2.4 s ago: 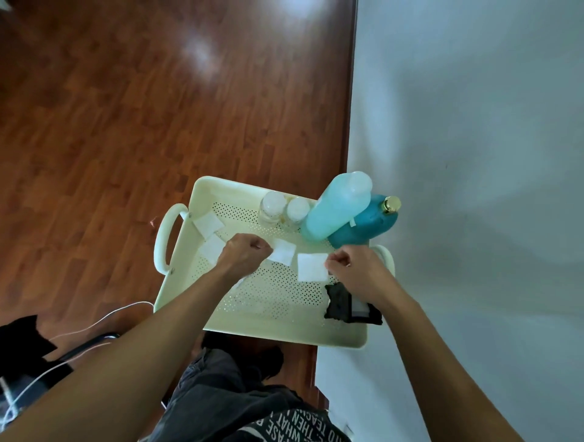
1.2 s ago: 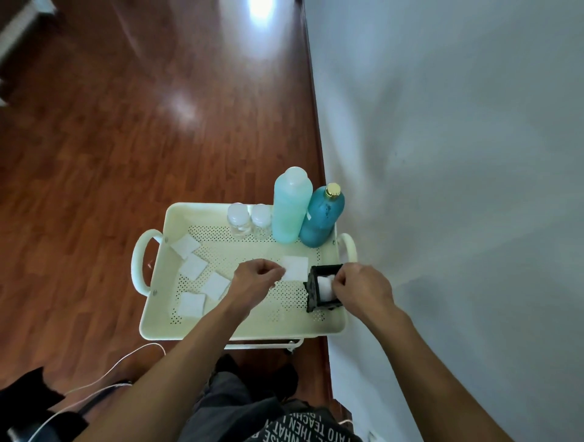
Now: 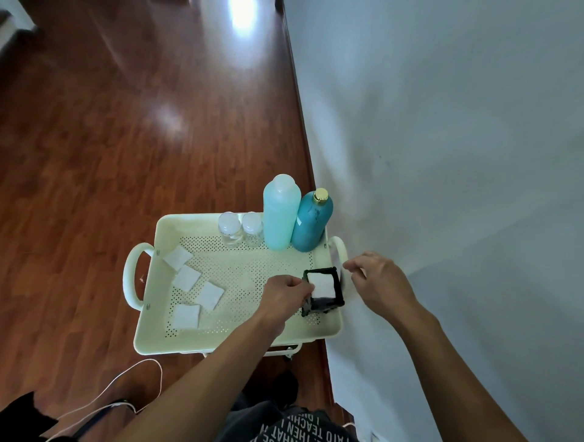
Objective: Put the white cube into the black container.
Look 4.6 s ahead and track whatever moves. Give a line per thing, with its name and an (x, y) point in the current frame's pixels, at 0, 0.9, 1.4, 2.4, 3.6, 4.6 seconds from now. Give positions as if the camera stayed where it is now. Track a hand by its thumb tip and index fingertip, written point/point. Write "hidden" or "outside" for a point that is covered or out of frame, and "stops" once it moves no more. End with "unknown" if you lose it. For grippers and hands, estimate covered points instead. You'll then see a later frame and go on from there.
white square pad: (210, 295) (210, 295) (210, 295) (209, 295) (219, 276) (320, 283)
white square pad: (186, 316) (186, 316) (186, 316) (193, 317) (209, 309) (276, 288)
left hand: (310, 287)/(308, 293) (292, 285)/(289, 290) (241, 289)/(239, 295) (179, 305)/(184, 298) (193, 295)/(196, 299) (266, 285)/(264, 287)
right hand: (354, 266)/(345, 261) (318, 283)/(317, 290) (299, 259)/(299, 266) (222, 288)/(232, 283) (228, 268)/(232, 269) (333, 281)/(335, 285)

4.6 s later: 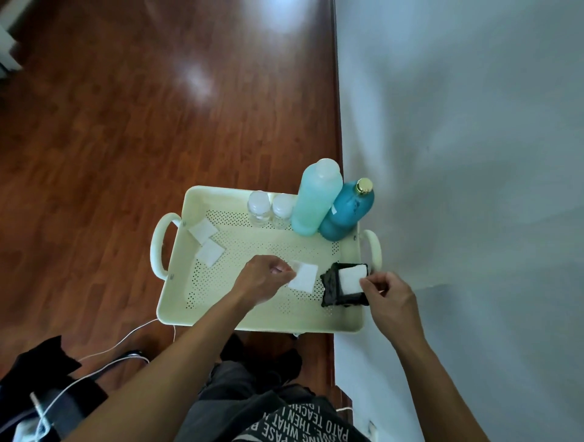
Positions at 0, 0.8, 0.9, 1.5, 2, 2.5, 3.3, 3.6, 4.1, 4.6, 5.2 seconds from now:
white square pad: (352, 279) (350, 285) (351, 285) (349, 282) (355, 296) hidden hidden hidden hidden hidden hidden
white square pad: (303, 277) (310, 277) (310, 276) (329, 259) (356, 276) (355, 288) (349, 285) stops
left hand: (293, 272)/(290, 274) (299, 272)/(295, 274) (298, 271)/(294, 273) (320, 251)/(317, 254) (350, 259)/(348, 262) (357, 262)/(352, 268) (312, 260)/(307, 259) (269, 270)/(265, 266) (205, 235)/(210, 233) (205, 213)/(216, 214) (205, 211)/(210, 215)
right hand: (365, 278)/(367, 283) (359, 290)/(355, 288) (355, 299)/(347, 293) (359, 304)/(344, 288) (389, 308)/(376, 291) (386, 314)/(372, 298) (357, 304)/(350, 281) (353, 286)/(346, 277) (259, 267)/(257, 264) (215, 255)/(224, 257) (217, 254)/(220, 259)

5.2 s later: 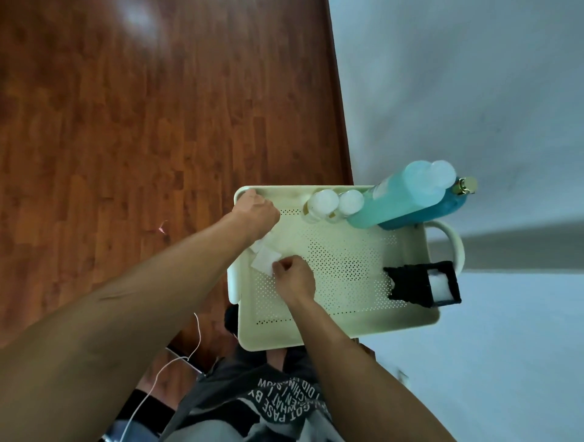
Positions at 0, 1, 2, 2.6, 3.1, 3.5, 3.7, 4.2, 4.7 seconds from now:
white square pad: (266, 261) (350, 282) (465, 292) (453, 292) (457, 292) (451, 292) (452, 292) hidden hidden
white square pad: (259, 243) (323, 246) (418, 277) (418, 285) (422, 280) (442, 274) (455, 273) (458, 291) (459, 293)
left hand: (256, 215)/(260, 218) (314, 232)/(313, 231) (401, 276)/(393, 278) (402, 285)/(394, 287) (405, 280)/(400, 282) (421, 271)/(412, 275) (434, 264)/(429, 267) (442, 270)/(438, 271) (446, 272)/(442, 265)
right hand: (278, 263)/(279, 266) (361, 280)/(364, 284) (480, 286)/(483, 296) (464, 283)/(467, 287) (460, 296)/(451, 288) (462, 310)/(445, 292) (460, 313)/(444, 295) (491, 319)/(475, 304) (468, 313)/(451, 296)

